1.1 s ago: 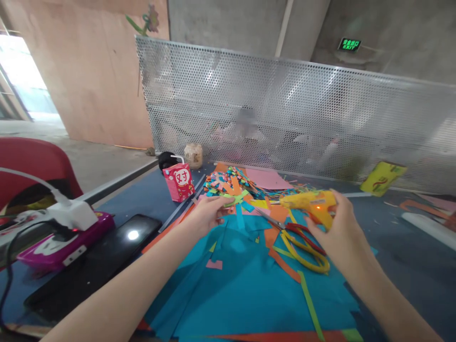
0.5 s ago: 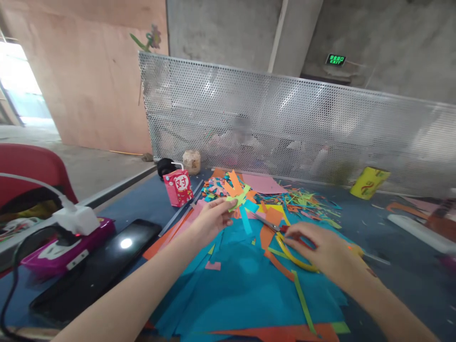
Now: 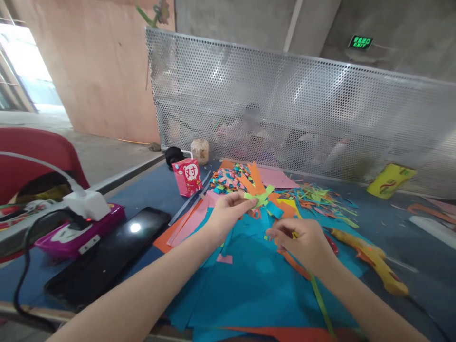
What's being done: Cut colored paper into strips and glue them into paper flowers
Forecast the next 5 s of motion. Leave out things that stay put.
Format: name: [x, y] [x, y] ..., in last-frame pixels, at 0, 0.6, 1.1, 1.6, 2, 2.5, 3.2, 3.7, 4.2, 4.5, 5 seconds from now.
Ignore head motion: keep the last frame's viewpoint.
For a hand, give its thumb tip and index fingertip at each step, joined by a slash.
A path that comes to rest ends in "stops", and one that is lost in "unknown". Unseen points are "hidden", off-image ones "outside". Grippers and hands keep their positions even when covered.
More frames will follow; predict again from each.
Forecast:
paper flower with orange tails: [261, 198] [263, 199] [259, 198] [259, 197] [263, 200] [267, 201] [271, 203] [271, 203] [271, 203] [271, 203] [258, 199]
left hand: [260, 200]/[254, 206] [261, 200]/[257, 206] [258, 198]/[255, 205] [258, 199]/[254, 206] [263, 201]/[258, 207] [266, 203]/[262, 207] [269, 206]/[265, 207] [269, 206]/[267, 206] [270, 205]/[267, 206] [270, 205]/[267, 207] [259, 200]/[255, 205]
right hand: [265, 230]/[274, 243] [271, 216]/[271, 233] [266, 232]/[267, 229] [267, 229]/[268, 237] [267, 228]/[265, 239] [268, 219]/[263, 236] [271, 215]/[264, 233] [270, 215]/[265, 235] [271, 215]/[264, 234] [271, 216]/[266, 234] [277, 216]/[270, 221]

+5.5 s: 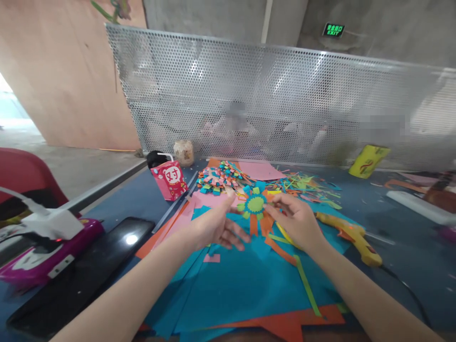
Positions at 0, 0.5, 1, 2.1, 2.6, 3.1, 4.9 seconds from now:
paper flower with orange tails: [255, 204] [254, 216] [254, 218] [259, 207] [253, 210] [252, 211] hidden
left hand: [241, 199]/[248, 220] [240, 197]/[240, 194] [241, 202]/[238, 196] [239, 197]/[246, 204] [240, 204]/[246, 202] [244, 215]/[246, 201] unknown
right hand: [264, 206]/[267, 209] [260, 216]/[262, 217] [260, 218]/[262, 219] [276, 214]/[269, 210] [271, 224]/[265, 220] [269, 227]/[264, 222] [262, 216]/[254, 217]

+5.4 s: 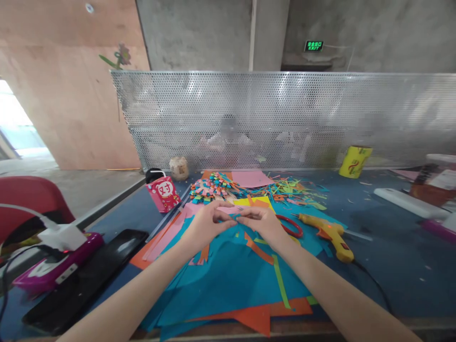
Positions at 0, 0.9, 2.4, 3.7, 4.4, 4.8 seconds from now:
blue paper strip: [235, 217] [235, 216] [227, 210] [231, 218] [225, 210] [225, 213]
left hand: [236, 222]/[236, 206] [231, 226]/[229, 206] [229, 216]/[228, 226] [232, 223]/[237, 224] [231, 212]/[228, 221] [231, 213]/[225, 222]
right hand: [236, 220]/[237, 217] [243, 213]/[244, 217] [242, 216]/[240, 220] [243, 218]/[243, 221] [242, 219]/[242, 221] [243, 223]/[237, 223]

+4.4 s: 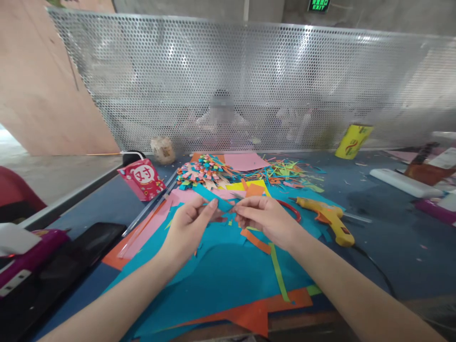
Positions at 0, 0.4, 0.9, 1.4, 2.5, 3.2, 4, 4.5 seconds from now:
blue paper strip: [214, 199] [214, 203] [219, 205] [219, 207] [219, 211] [221, 208] [224, 209] [225, 208]
left hand: [221, 202]/[218, 211] [220, 202]/[214, 213] [221, 205]/[216, 216] [221, 209]/[217, 220] [218, 209]/[213, 219] [219, 209]/[217, 220] [221, 211]/[222, 226] [223, 211]/[224, 226]
right hand: [235, 208]/[235, 211] [236, 213]/[228, 214] [235, 212]/[231, 217] [234, 219]/[231, 222] [237, 225]/[231, 224] [235, 220]/[230, 219] [240, 221]/[239, 226] [240, 220]/[241, 226]

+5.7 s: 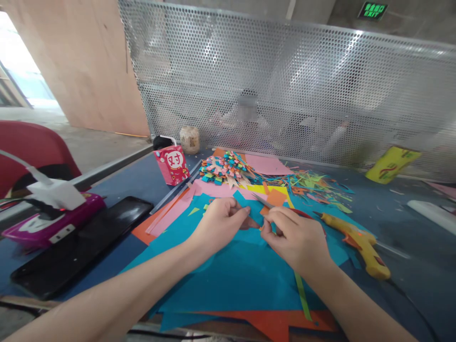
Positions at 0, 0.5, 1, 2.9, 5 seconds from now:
blue paper strip: [252, 208] [251, 208] [270, 216] [257, 215] [255, 219]
left hand: [252, 208]/[248, 216] [252, 207]/[251, 218] [252, 232]/[275, 228] [257, 217]/[251, 194] [259, 219]/[251, 200]
right hand: [270, 219]/[269, 228] [270, 220]/[267, 224] [274, 201]/[268, 219] [271, 238]/[257, 218] unknown

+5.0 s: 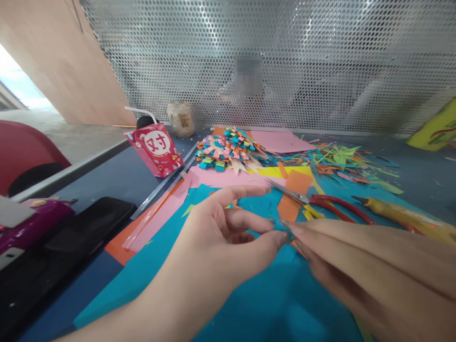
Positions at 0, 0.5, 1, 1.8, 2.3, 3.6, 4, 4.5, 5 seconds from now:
left hand: [293, 233]/[271, 193] [292, 239]/[270, 196] [293, 235]/[270, 191] [289, 241]/[266, 189] [290, 242]/[269, 193] [293, 234]/[262, 183] [293, 233]/[263, 186] [296, 238]/[264, 189] [289, 223]/[258, 184]

